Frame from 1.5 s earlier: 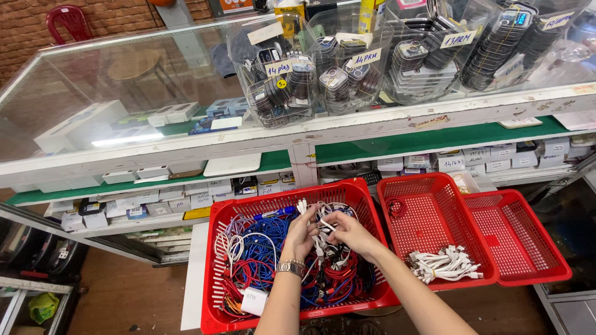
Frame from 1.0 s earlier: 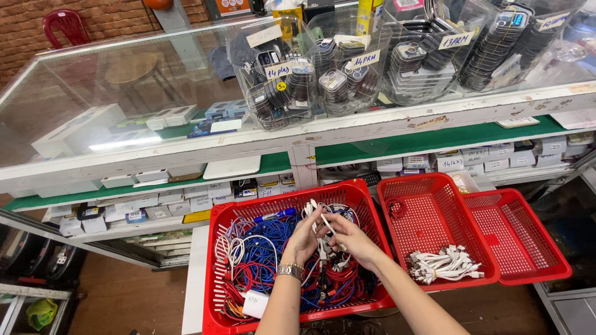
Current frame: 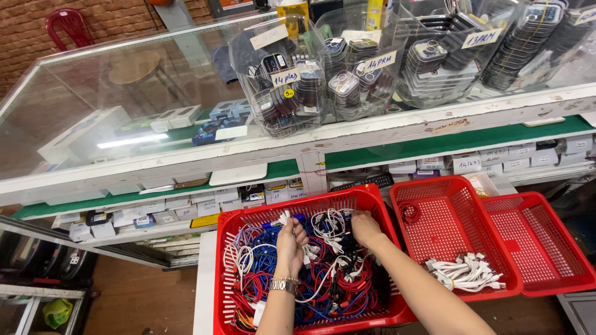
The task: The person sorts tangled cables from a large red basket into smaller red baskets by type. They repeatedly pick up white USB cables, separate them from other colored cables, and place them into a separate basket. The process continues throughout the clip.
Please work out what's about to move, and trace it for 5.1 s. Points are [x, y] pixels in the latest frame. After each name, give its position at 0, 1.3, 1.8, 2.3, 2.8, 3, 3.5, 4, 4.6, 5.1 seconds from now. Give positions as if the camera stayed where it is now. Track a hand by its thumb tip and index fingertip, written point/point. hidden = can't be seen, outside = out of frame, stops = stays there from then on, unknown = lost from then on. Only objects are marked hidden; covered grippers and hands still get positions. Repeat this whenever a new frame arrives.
bundle of short white USB cables: [294, 233] [314, 220] [306, 236] [293, 236] [300, 235] [293, 241] [297, 240] [310, 234] [313, 243] [314, 238]
short white USB cable: hidden [327, 232] [318, 245] hidden hidden hidden hidden hidden hidden hidden
short white USB cable: hidden hidden hidden hidden hidden hidden hidden hidden [336, 204] [324, 220]
left hand: [287, 219]/[296, 224] [322, 215]/[327, 218] [296, 222]/[306, 226] [286, 220]/[296, 226] [294, 219]/[304, 225] [287, 225]/[296, 231] [290, 222]/[299, 227] [317, 221]/[322, 231] [311, 224]/[323, 225] [312, 222]/[315, 220]
right hand: [360, 225]/[356, 217] [332, 238]/[332, 241] [330, 254]/[334, 252] [352, 232]/[351, 225] [358, 225]/[354, 216] [356, 228]/[357, 218] [347, 221]/[350, 222] [335, 213]/[336, 211] [342, 200]/[339, 205] [346, 220]/[333, 220]

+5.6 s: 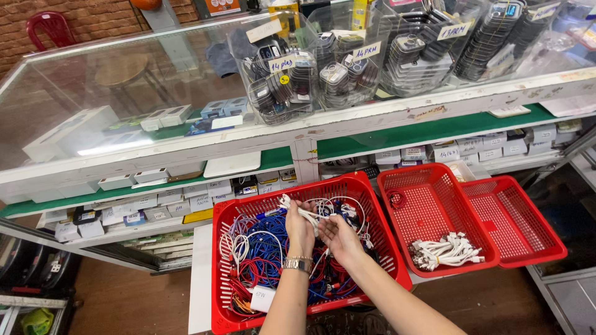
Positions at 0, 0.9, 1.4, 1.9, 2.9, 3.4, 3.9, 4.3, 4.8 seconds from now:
bundle of short white USB cables: [301, 213] [299, 222] [316, 215] [319, 215] [293, 223] [298, 222] [302, 211] [298, 214] [281, 222]
short white USB cable: hidden [363, 228] [322, 217] hidden hidden hidden hidden hidden hidden
short white USB cable: hidden hidden hidden hidden hidden [335, 212] [305, 212] hidden hidden
left hand: [290, 202]/[300, 205] [288, 207]/[294, 211] [306, 198]/[319, 196] [307, 204]/[317, 208] [279, 208]/[288, 213] [283, 205]/[294, 207] [293, 203]/[305, 201] [292, 204]/[305, 207] [261, 207]/[273, 213]
right hand: [331, 216]/[326, 219] [349, 219]/[355, 221] [324, 224]/[328, 225] [324, 227]/[328, 227] [368, 235]/[362, 224] [346, 210]/[349, 212] [309, 213]/[311, 221] [304, 214]/[310, 223] [341, 239]/[350, 236]

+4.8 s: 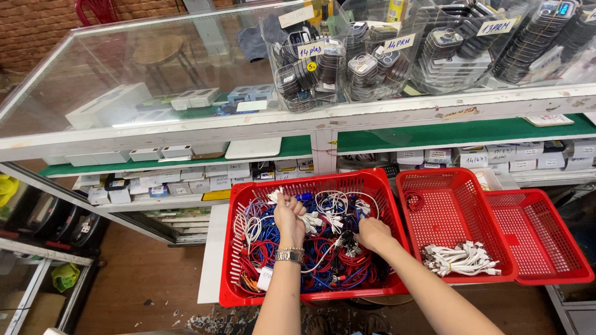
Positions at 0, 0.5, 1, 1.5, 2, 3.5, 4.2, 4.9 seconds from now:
bundle of short white USB cables: [294, 210] [310, 211] [328, 206] [324, 212] [325, 204] [301, 211] [294, 216] [303, 211]
short white USB cable: hidden [336, 207] [340, 189] [327, 205] hidden hidden hidden hidden
left hand: [276, 193]/[288, 200] [304, 193]/[317, 198] [329, 198]/[330, 207] [319, 195]/[333, 197] [325, 183]/[332, 191] [293, 193]/[300, 201] [285, 197]/[291, 204] [299, 192]/[305, 199]
right hand: [352, 235]/[361, 233] [340, 208]/[343, 211] [342, 188]/[344, 176] [327, 200]/[326, 195] [338, 181]/[327, 183] [344, 201]/[340, 200] [345, 186]/[337, 195] [334, 177]/[333, 178]

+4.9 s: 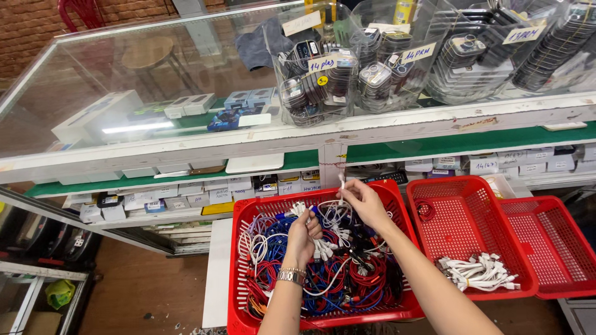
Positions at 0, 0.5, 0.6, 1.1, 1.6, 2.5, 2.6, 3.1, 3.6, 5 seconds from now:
bundle of short white USB cables: [311, 229] [326, 221] [322, 222] [307, 225] [334, 235] [286, 237] [289, 236] [309, 237] [308, 239] [321, 243]
short white USB cable: [342, 189] [339, 217] hidden hidden hidden hidden hidden hidden hidden hidden
short white USB cable: hidden hidden hidden [343, 199] [335, 220] hidden hidden hidden hidden hidden
left hand: [305, 208]/[312, 216] [328, 204]/[336, 204] [321, 205]/[330, 205] [296, 204]/[307, 205] [334, 213]/[345, 222] [280, 218]/[291, 219] [284, 217]/[294, 218] [305, 217]/[315, 220] [305, 219]/[314, 221] [323, 219]/[334, 224]
right hand: [343, 192]/[342, 193] [346, 228]/[348, 225] [352, 219]/[353, 218] [358, 185]/[348, 189] [334, 214]/[331, 208] [364, 236]/[358, 217] [367, 222]/[363, 205] [360, 272]/[348, 236] [358, 263]/[345, 253] [354, 206]/[352, 207]

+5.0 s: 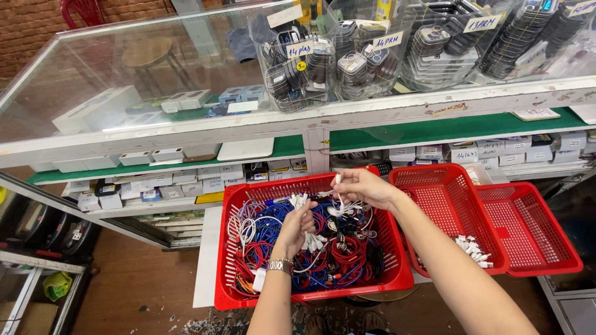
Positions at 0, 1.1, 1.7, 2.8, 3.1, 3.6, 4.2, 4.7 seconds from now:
right hand: [335, 185]/[333, 186] [339, 210]/[353, 193] [314, 239]/[314, 209] [358, 213]/[354, 211] [376, 236]/[369, 231] [368, 212]/[359, 209] [355, 229]/[355, 225] [374, 183]/[376, 182]

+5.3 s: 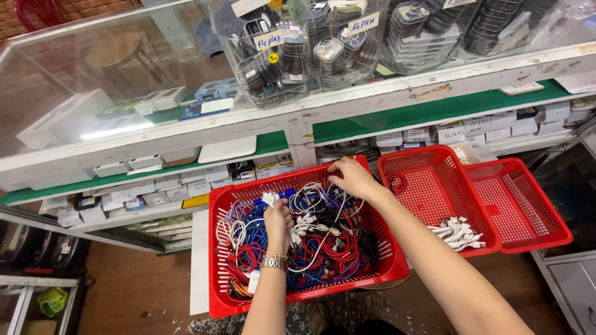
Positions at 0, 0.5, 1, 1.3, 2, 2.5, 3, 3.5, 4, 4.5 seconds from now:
bundle of short white USB cables: [284, 214] [269, 224] [274, 216] [297, 213] [336, 207] [337, 197] [389, 188] [431, 170] [443, 168] [447, 165]
left hand: [280, 199]/[286, 202] [262, 209]/[269, 210] [274, 199]/[282, 202] [302, 202]/[300, 210] [338, 199]/[341, 208] [338, 184]/[346, 190] [390, 172]/[397, 174] [432, 155]/[438, 159] [449, 154]/[445, 163] [448, 147]/[455, 150]
right hand: [332, 182]/[332, 173] [303, 231]/[283, 218] [306, 196]/[309, 176] [293, 205]/[290, 195] [334, 173]/[339, 168] [340, 208]/[341, 205] [407, 196]/[403, 191] [460, 158]/[457, 153] [444, 164]/[440, 160] [458, 148]/[458, 149]

